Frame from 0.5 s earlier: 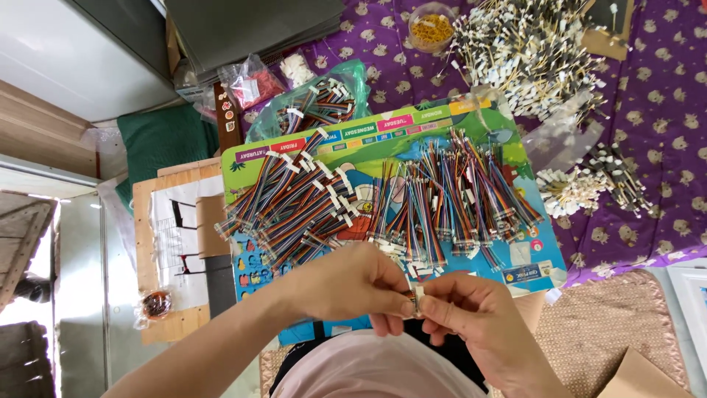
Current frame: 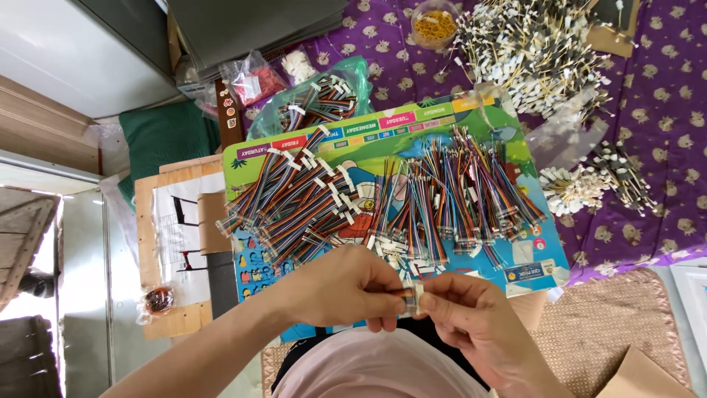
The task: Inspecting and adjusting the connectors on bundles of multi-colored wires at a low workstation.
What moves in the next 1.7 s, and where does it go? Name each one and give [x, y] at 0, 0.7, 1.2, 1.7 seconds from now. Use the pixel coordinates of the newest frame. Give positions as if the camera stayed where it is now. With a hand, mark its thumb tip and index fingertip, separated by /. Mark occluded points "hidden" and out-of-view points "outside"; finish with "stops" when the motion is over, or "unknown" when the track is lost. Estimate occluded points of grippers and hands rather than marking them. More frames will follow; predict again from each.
left hand: [403, 306]/[394, 325] [401, 311]/[389, 332] [401, 297]/[396, 322] [394, 300]/[377, 324]
right hand: [424, 299]/[417, 294] [418, 311]/[419, 309] [417, 299]/[416, 289] [405, 304]/[410, 297]

